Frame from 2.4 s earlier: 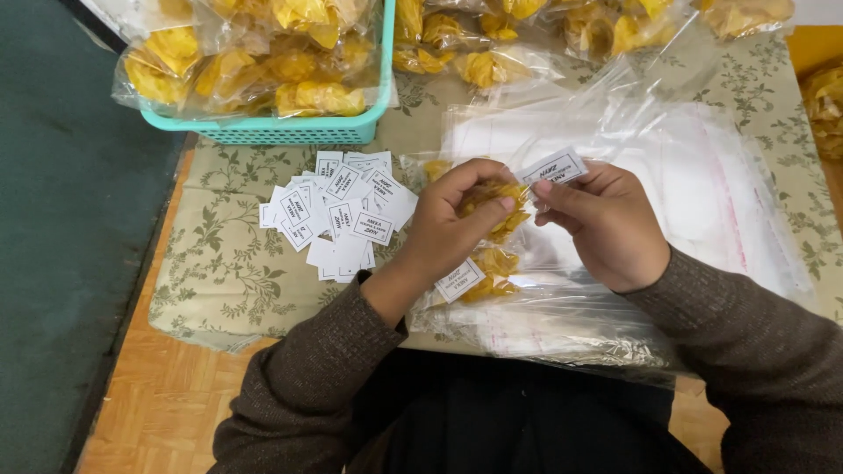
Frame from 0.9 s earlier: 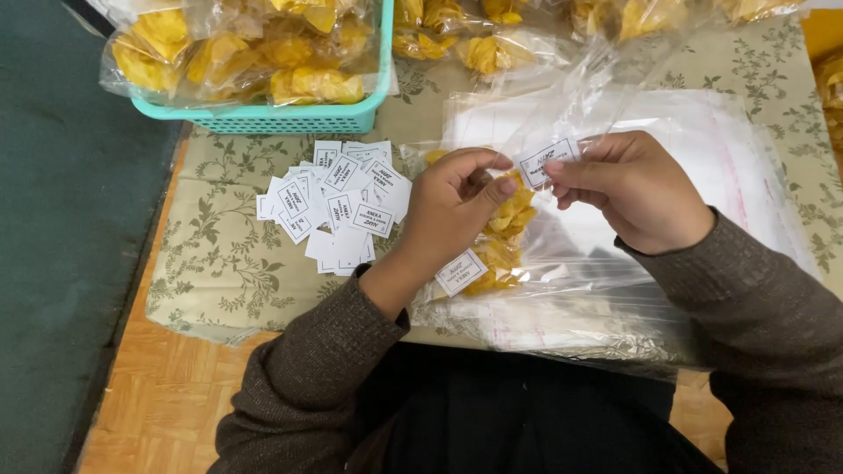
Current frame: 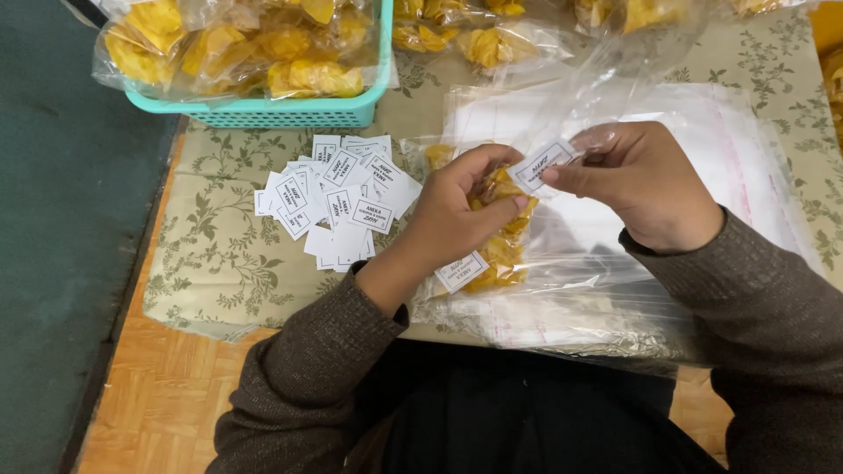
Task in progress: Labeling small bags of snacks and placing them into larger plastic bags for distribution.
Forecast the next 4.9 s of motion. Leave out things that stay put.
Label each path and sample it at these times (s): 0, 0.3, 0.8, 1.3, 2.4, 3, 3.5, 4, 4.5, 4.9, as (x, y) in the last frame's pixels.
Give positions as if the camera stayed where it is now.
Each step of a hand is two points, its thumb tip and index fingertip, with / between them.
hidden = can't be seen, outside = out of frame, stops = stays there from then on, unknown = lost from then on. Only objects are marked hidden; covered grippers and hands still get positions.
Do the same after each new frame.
small clear bag of yellow chips: (522, 187) (519, 187) (525, 198) (528, 195) (543, 174) (542, 173) (526, 187) (547, 169) (558, 153) (554, 162)
white printed paper label: (543, 167) (532, 167) (542, 201) (538, 201) (541, 193) (541, 199) (541, 198) (572, 166) (584, 151) (582, 172)
left hand: (524, 201)/(522, 159) (520, 188)/(521, 157) (532, 210)/(545, 194) (526, 197)/(535, 168) (530, 155)/(532, 158) (527, 159)/(535, 146) (525, 156)/(541, 163) (523, 156)/(513, 104) (532, 161)/(526, 137) (518, 147)/(507, 124)
right hand: (545, 179)/(553, 178) (549, 167)/(547, 154) (545, 183)/(558, 185) (572, 162)/(570, 151) (559, 172)/(571, 172) (600, 125)/(589, 138) (522, 210)/(530, 127) (587, 127)/(569, 131) (599, 120)/(579, 111) (583, 144)/(552, 123)

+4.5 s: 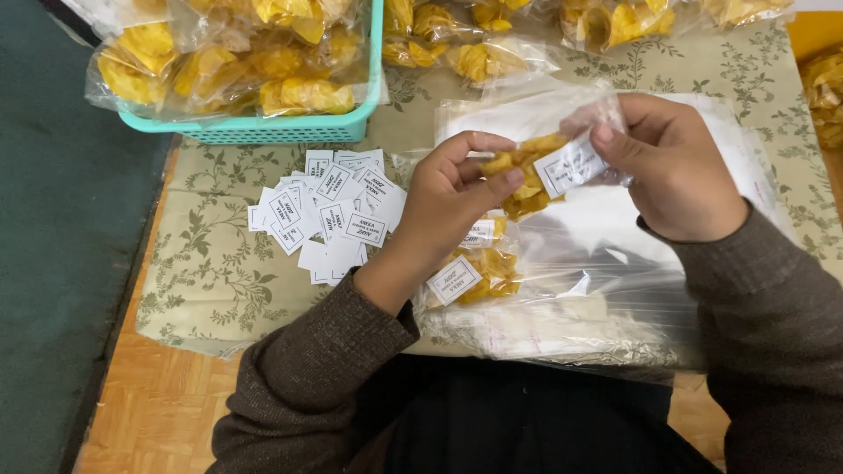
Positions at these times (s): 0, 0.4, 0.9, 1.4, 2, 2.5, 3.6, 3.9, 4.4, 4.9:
small clear bag of yellow chips: (547, 169) (543, 178) (815, 129) (815, 165) (785, 187) (702, 248) (554, 289) (557, 290) (560, 306) (559, 296)
white printed paper label: (572, 166) (571, 187) outside (832, 172) (806, 195) (740, 247) (577, 296) (574, 294) (575, 312) (585, 300)
large clear plastic bag: (566, 248) (566, 248) (566, 248) (581, 256) (594, 256) (610, 271) (568, 252) (566, 254) stops
left hand: (520, 177)/(515, 153) (506, 163)/(496, 140) (605, 222)/(589, 221) (645, 219)/(662, 243) (692, 212)/(692, 213) (692, 215)/(687, 231) (538, 326)/(535, 241) (541, 321)/(542, 239) (555, 333)/(561, 251) (556, 330)/(563, 254)
right hand: (586, 136)/(566, 127) (570, 159)/(540, 139) outside/(837, 86) outside/(825, 154) (807, 179)/(787, 163) (697, 223)/(692, 225) (574, 276)/(571, 285) (576, 280)/(559, 246) (576, 287)/(550, 270) (553, 250)/(534, 219)

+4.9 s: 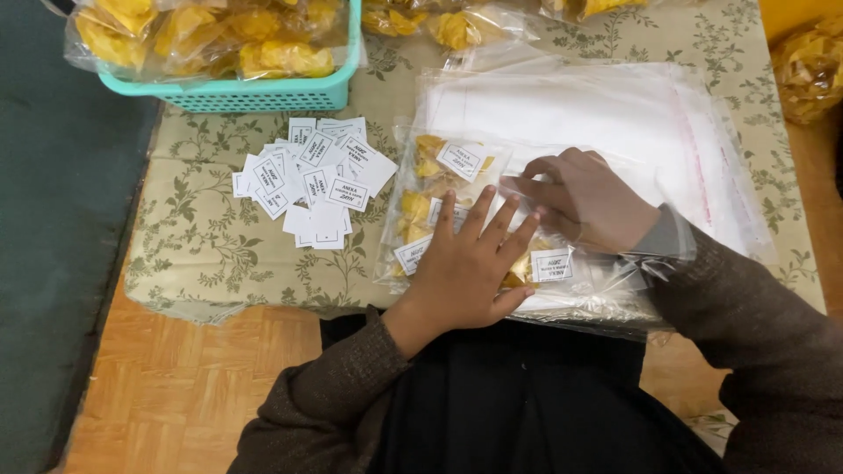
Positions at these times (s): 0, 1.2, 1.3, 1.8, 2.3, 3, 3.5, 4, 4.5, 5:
large clear plastic bag: (540, 221) (555, 229) (554, 228) (550, 216) stops
small clear bag of yellow chips: hidden hidden hidden hidden hidden outside (488, 187) (510, 165) (515, 146) (509, 136)
left hand: (533, 290)/(539, 216) (490, 211)/(473, 149) (488, 210)/(472, 149) (479, 191)/(451, 135) (451, 103)/(455, 100) (466, 142)/(467, 147) (444, 160)/(492, 156) (503, 190)/(512, 139) (471, 150)/(487, 136) (467, 151)/(477, 126)
right hand: (533, 218)/(515, 188) (594, 246)/(536, 230) (587, 247)/(540, 208) (744, 191)/(730, 146) outside outside (563, 200)/(561, 197) (545, 186)/(574, 135) (680, 71)/(684, 67) (745, 49)/(750, 40)

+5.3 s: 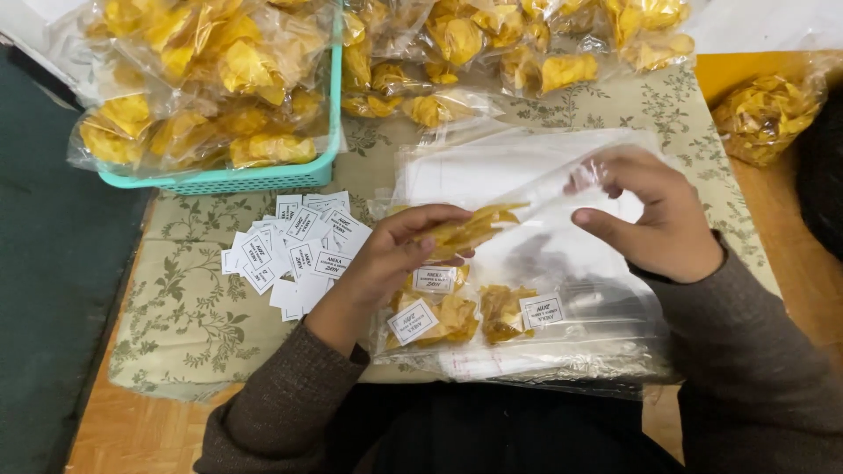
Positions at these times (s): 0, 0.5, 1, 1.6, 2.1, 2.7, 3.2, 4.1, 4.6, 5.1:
small clear bag of yellow chips: (485, 224) (484, 243) (403, 175) (251, 152) (302, 155) (421, 184) (426, 187) (447, 203) (446, 213) (440, 209)
white printed paper label: hidden hidden hidden hidden (372, 163) (636, 60) (570, 114) (491, 187) (464, 210) (450, 201)
left hand: (439, 241)/(463, 215) (447, 282)/(460, 198) (410, 236)/(410, 186) (327, 182)/(250, 140) (352, 187)/(302, 141) (422, 209)/(398, 169) (423, 209)/(401, 171) (438, 231)/(422, 193) (441, 240)/(429, 199) (446, 239)/(432, 196)
right hand: (579, 207)/(580, 187) (596, 241)/(566, 203) (588, 57)/(566, 69) (316, 210)/(322, 192) (381, 153)/(378, 155) (653, 65)/(699, 50) (706, 66)/(597, 118) (608, 221)/(517, 184) (583, 219)/(485, 212) (548, 234)/(468, 198)

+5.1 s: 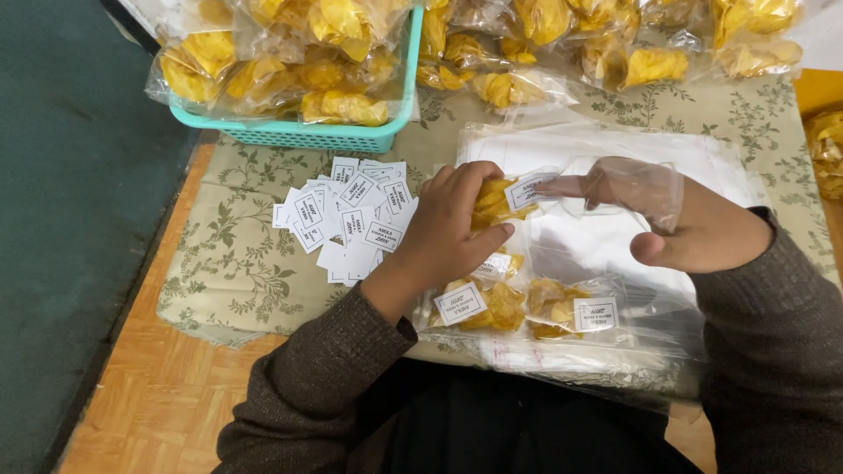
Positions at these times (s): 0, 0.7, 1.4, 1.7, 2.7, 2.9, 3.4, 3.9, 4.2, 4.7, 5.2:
small clear bag of yellow chips: (511, 198) (514, 201) (509, 207) (524, 215) (533, 215) (529, 211) (532, 210) (535, 223) (533, 224) (539, 221) (550, 224)
white printed paper label: (529, 191) (521, 201) (514, 207) (544, 219) (538, 209) (539, 202) (537, 202) (536, 213) (540, 214) (548, 218) (575, 216)
left hand: (506, 230)/(498, 183) (512, 221)/(513, 180) (528, 235)/(499, 197) (528, 238)/(522, 211) (520, 219)/(525, 201) (521, 227)/(511, 202) (509, 209)/(515, 188) (521, 229)/(538, 201) (523, 232)/(537, 209) (526, 239)/(533, 202) (532, 269)/(543, 232)
right hand: (642, 242)/(544, 191) (630, 249)/(535, 198) (622, 250)/(538, 201) (599, 192)/(575, 189) (571, 193)/(558, 188) (564, 201)/(554, 171) (559, 202)/(558, 193) (562, 199)/(557, 199) (560, 209)/(554, 195) (577, 192)/(571, 193) (606, 176)/(598, 182)

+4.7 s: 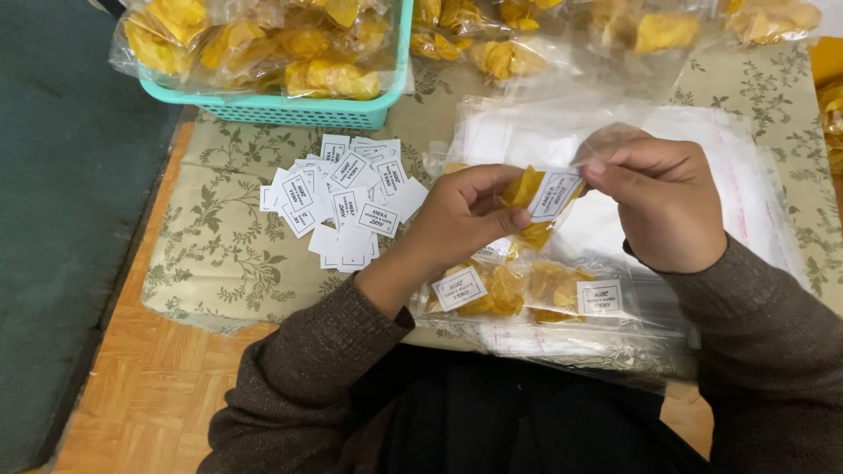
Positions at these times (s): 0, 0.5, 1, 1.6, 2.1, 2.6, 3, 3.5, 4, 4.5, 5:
small clear bag of yellow chips: (545, 200) (557, 203) (560, 195) (548, 206) (525, 201) (520, 208) (521, 217) (545, 195) (552, 205) (555, 197) (786, 111)
white printed paper label: (555, 196) (584, 195) (581, 193) (560, 219) (523, 219) (525, 217) (540, 224) (574, 188) (587, 199) (587, 198) (836, 134)
left hand: (532, 220)/(538, 180) (538, 252)/(548, 211) (547, 249)/(547, 212) (545, 209)/(555, 187) (506, 171)/(529, 178) (502, 170)/(526, 178) (509, 181)/(524, 186) (522, 211)/(530, 164) (530, 213)/(535, 197) (525, 201)/(526, 174) (509, 169)/(513, 159)
right hand: (587, 168)/(580, 170) (619, 150)/(610, 157) (658, 135)/(652, 138) (614, 156)/(610, 133) (580, 180)/(570, 171) (609, 167)/(634, 124) (536, 226)/(532, 175) (585, 169)/(578, 135) (588, 206)/(564, 158) (594, 197)/(570, 156) (838, 128)/(839, 114)

